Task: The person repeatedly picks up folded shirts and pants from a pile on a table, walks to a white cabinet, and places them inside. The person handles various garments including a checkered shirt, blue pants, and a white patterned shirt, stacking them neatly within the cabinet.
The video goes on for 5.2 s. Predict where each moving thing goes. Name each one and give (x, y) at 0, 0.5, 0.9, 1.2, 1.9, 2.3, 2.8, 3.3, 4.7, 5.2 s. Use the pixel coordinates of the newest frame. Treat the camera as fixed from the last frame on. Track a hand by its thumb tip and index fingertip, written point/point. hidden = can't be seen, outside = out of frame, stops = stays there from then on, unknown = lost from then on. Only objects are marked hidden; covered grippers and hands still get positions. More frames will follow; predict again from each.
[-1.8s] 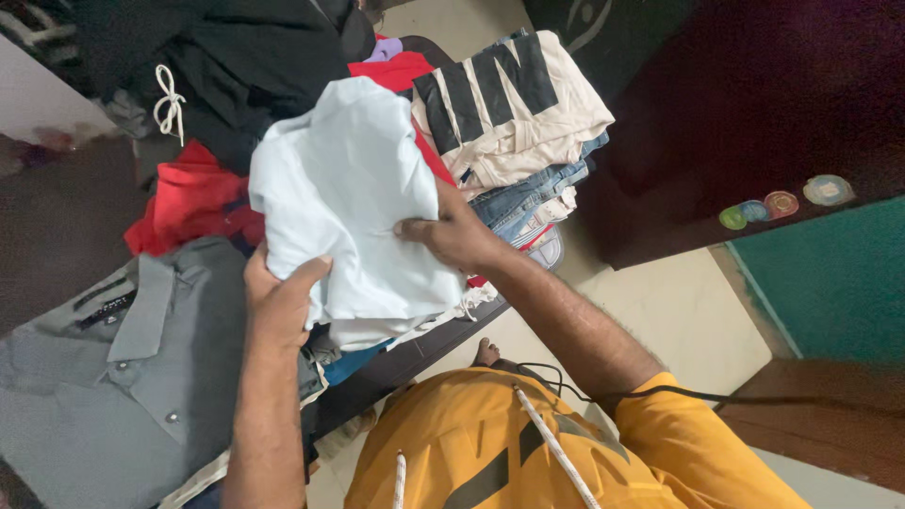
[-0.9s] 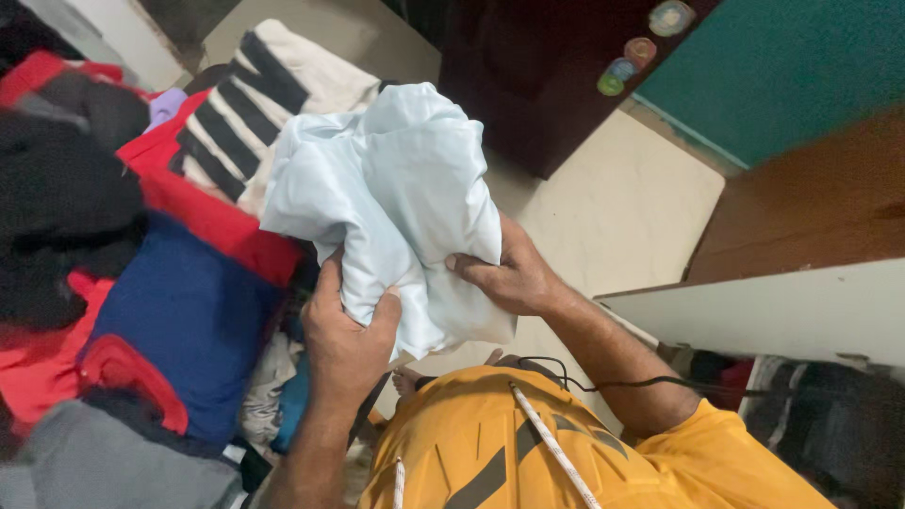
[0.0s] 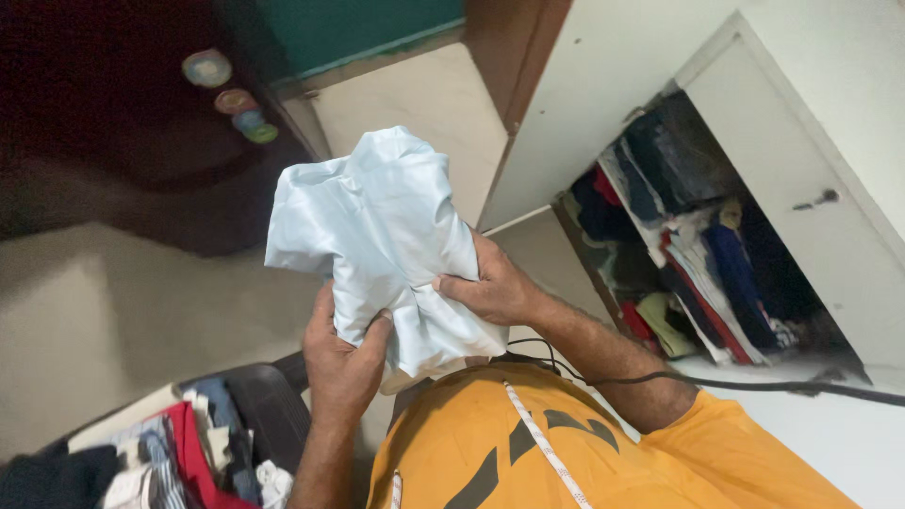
pale blue folded shirt: (385, 254) (487, 202) (620, 202) (744, 186) outside outside outside outside outside outside
left hand: (385, 316)/(363, 277) (446, 257)/(446, 215) (554, 243)/(560, 202) (664, 220)/(670, 183) outside outside outside outside outside outside
right hand: (441, 284)/(428, 229) (508, 256)/(522, 207) (612, 260)/(633, 222) (719, 246)/(734, 216) outside outside outside outside unknown

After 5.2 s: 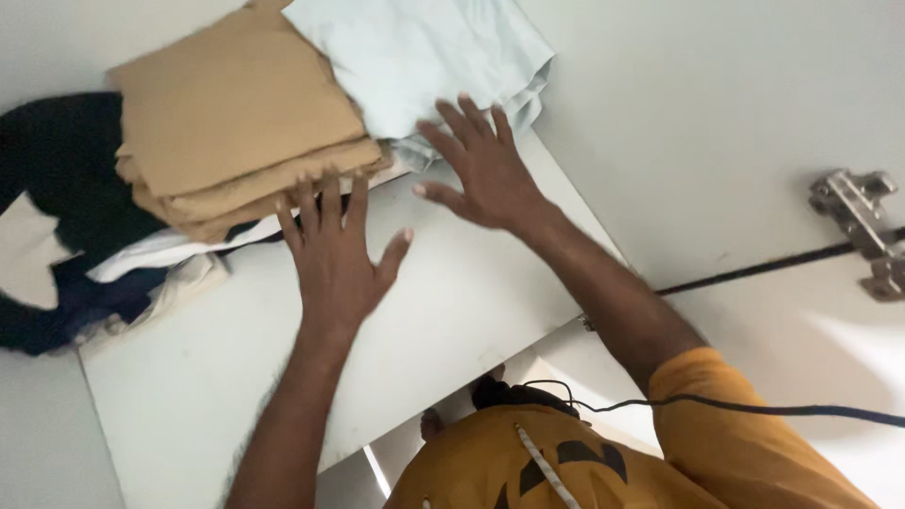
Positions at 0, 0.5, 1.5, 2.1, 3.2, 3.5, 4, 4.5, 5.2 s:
left hand: (407, 235)/(360, 177) (376, 387)/(315, 351) outside outside outside outside outside outside outside
right hand: (418, 191)/(424, 122) (380, 376)/(355, 304) outside outside outside outside outside outside outside

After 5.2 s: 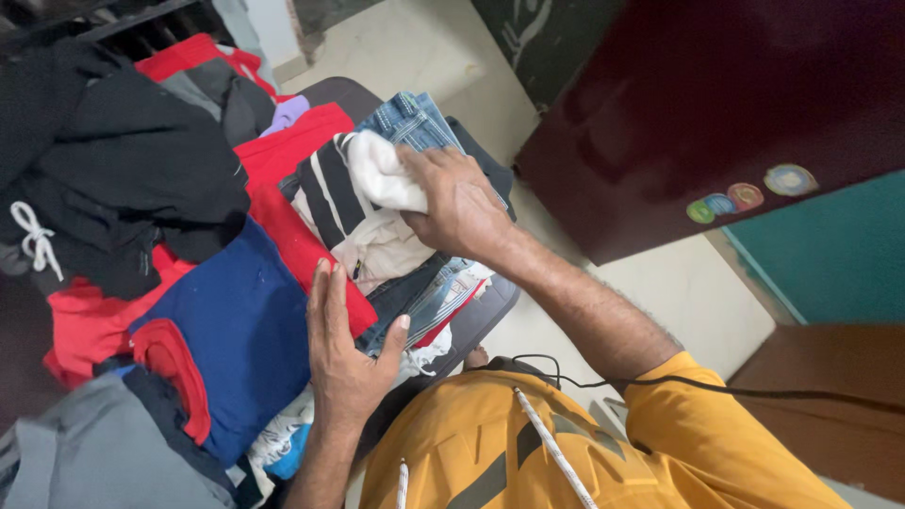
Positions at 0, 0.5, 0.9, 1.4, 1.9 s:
white T-shirt with bold black print: (362, 206) (399, 170) (423, 238) (533, 309) (697, 401)
left hand: (402, 319)/(336, 265) (365, 289)/(314, 230) (350, 304)/(378, 247) (480, 335)/(499, 295) (677, 406)/(682, 366)
right hand: (408, 213)/(400, 146) (444, 206)/(437, 135) (504, 261)/(509, 194) (667, 333)/(625, 285) (813, 473)/(778, 410)

